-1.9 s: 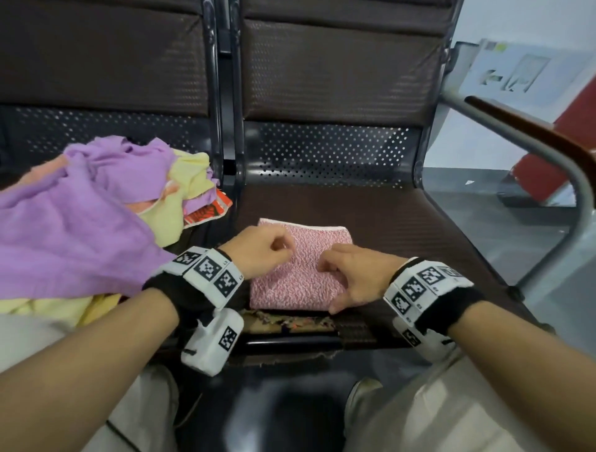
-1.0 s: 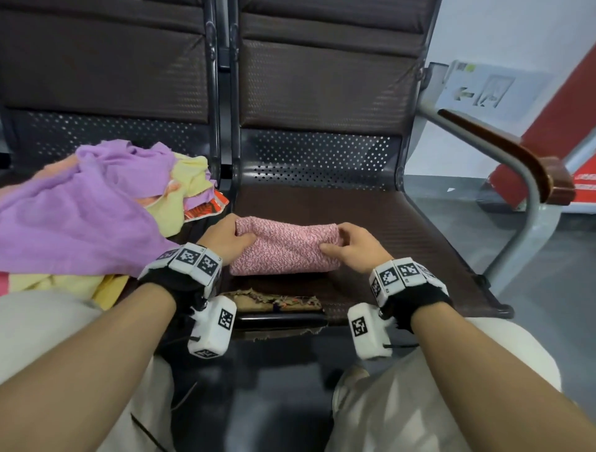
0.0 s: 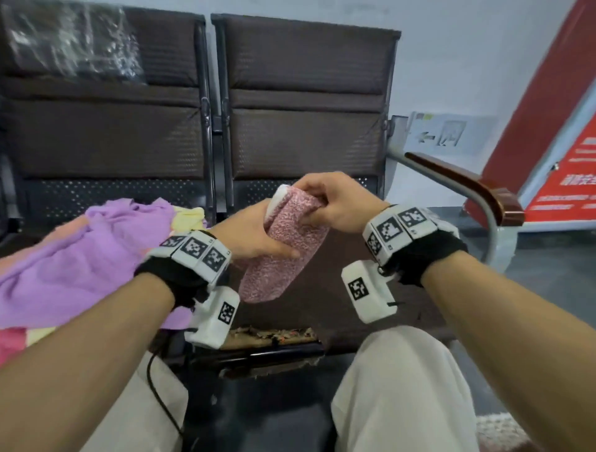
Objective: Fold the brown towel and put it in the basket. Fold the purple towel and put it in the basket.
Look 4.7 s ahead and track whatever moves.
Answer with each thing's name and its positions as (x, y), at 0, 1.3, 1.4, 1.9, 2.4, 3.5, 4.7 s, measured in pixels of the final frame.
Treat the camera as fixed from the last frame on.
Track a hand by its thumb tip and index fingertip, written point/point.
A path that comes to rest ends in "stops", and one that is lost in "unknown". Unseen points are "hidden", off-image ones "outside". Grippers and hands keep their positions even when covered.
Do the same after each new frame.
pinkish-brown speckled towel: (284, 244) outside outside outside hidden hidden hidden
purple towel: (88, 259) (88, 259) (88, 259) (88, 259) (88, 259) (110, 257) (264, 245)
left hand: (302, 258)/(306, 210) outside outside outside (388, 248)/(394, 253) (129, 274)/(132, 272) (260, 215)/(262, 223)
right hand: (299, 225)/(288, 199) outside outside outside (423, 268)/(415, 265) (147, 280)/(154, 280) (265, 226)/(272, 235)

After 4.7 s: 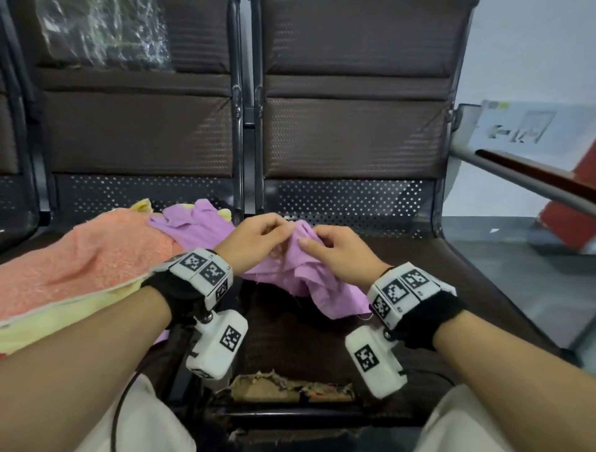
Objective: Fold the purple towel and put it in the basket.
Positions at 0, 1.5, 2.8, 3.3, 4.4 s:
purple towel: (296, 268) (288, 306) (317, 295) (305, 263) (304, 283)
left hand: (293, 226)/(295, 236) (265, 303)/(269, 274) (244, 292)/(231, 297) (270, 193)/(265, 220) (286, 250)/(291, 249)
right hand: (298, 241)/(307, 253) (315, 295)/(314, 266) (367, 205)/(358, 228) (364, 204)/(358, 206) (349, 231)/(340, 233)

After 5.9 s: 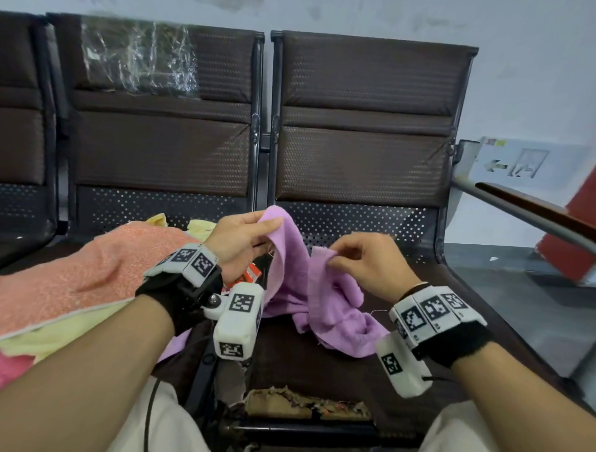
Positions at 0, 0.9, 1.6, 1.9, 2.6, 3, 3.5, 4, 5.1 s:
purple towel: (309, 291) (314, 307) (272, 331) (279, 344) (293, 288) (315, 259) (282, 302) (315, 261) (302, 323)
left hand: (280, 223)/(285, 218) (306, 246)/(311, 262) (212, 238)/(220, 246) (230, 258)/(225, 270) (198, 191)/(199, 199) (183, 139)/(191, 145) (192, 191)/(202, 200) (171, 140)/(179, 142) (276, 235)/(286, 237)
right hand: (331, 259)/(327, 258) (299, 263)/(310, 259) (356, 328)/(377, 321) (386, 341)/(385, 338) (422, 195)/(422, 195) (462, 138)/(448, 133) (397, 270)/(420, 274) (463, 152)/(477, 135) (331, 263)/(325, 264)

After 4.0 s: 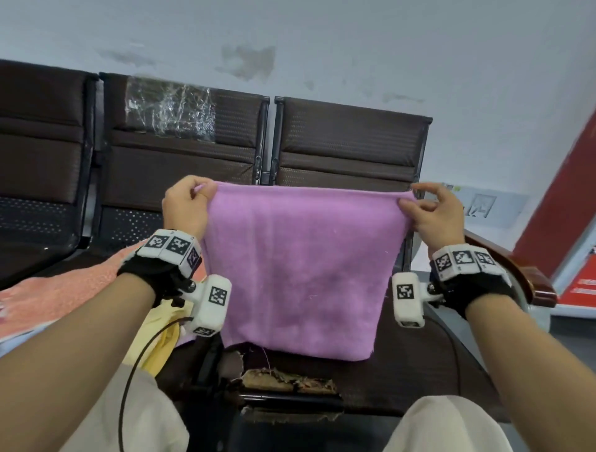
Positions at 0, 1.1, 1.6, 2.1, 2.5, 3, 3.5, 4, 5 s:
purple towel: (300, 268) (289, 318) (288, 319) (285, 321) (285, 313) (288, 334) (297, 298) (308, 257) (322, 361)
left hand: (210, 185)/(215, 186) (273, 252)/(280, 254) (280, 256)/(290, 258) (281, 263)/(291, 268) (260, 251)/(273, 255) (279, 304)/(287, 273) (275, 248)/(276, 256) (269, 167)/(270, 174) (294, 335)/(288, 346)
right hand: (397, 201)/(405, 192) (312, 275)/(308, 275) (289, 271)/(289, 268) (283, 271)/(295, 265) (307, 275)/(305, 295) (338, 303)/(325, 289) (338, 257)/(337, 253) (345, 163)/(351, 178) (349, 333)/(357, 342)

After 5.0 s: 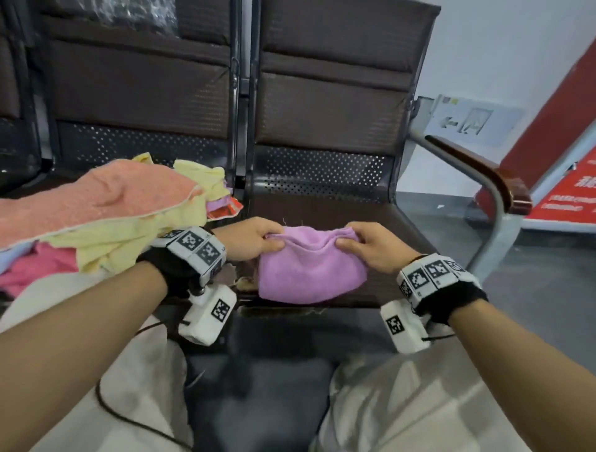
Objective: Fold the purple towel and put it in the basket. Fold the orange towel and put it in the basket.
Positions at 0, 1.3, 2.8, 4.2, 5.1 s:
purple towel: (310, 266) (305, 242) (308, 214) outside outside
left hand: (283, 244)/(278, 253) (293, 281)/(291, 261) (315, 224)/(297, 183) (480, 431)/(477, 417) (469, 322)/(481, 328)
right hand: (336, 241)/(344, 248) (333, 277)/(321, 266) (318, 212)/(330, 206) outside/(546, 443) (479, 326)/(470, 321)

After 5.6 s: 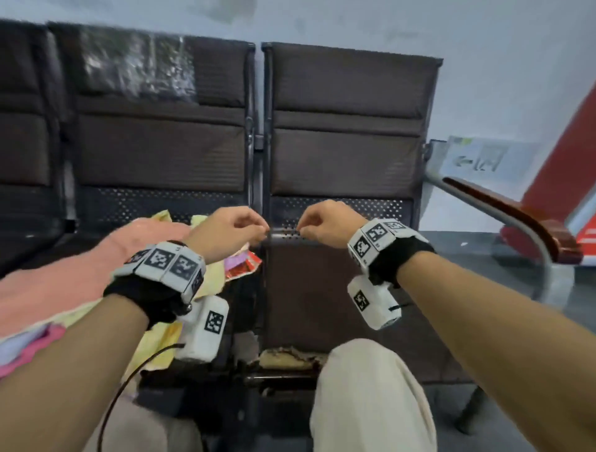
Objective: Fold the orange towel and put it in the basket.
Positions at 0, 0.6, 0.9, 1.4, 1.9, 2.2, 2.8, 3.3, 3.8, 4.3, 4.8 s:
orange towel with white pattern: (74, 280) (113, 251) (99, 244) (261, 256) (332, 285) (321, 305) (328, 313) (331, 293) (310, 281) (304, 288) (312, 275)
left hand: (263, 231)/(267, 233) (134, 297)/(136, 281) (139, 251)/(143, 254) (190, 251)/(188, 247) (302, 237)/(300, 244) (288, 264)/(286, 266) (316, 305)/(317, 306) (310, 255)/(293, 266) (278, 252)/(293, 236) (271, 248)/(281, 235) (276, 229)/(280, 227)
right hand: (300, 230)/(295, 231) (172, 284)/(168, 274) (178, 251)/(183, 252) (310, 174)/(312, 180) (343, 203)/(348, 207) (327, 256)/(329, 254) (361, 338)/(373, 327) (356, 236)/(362, 232) (322, 254)/(319, 254) (293, 258)/(298, 265) (297, 244)/(296, 245)

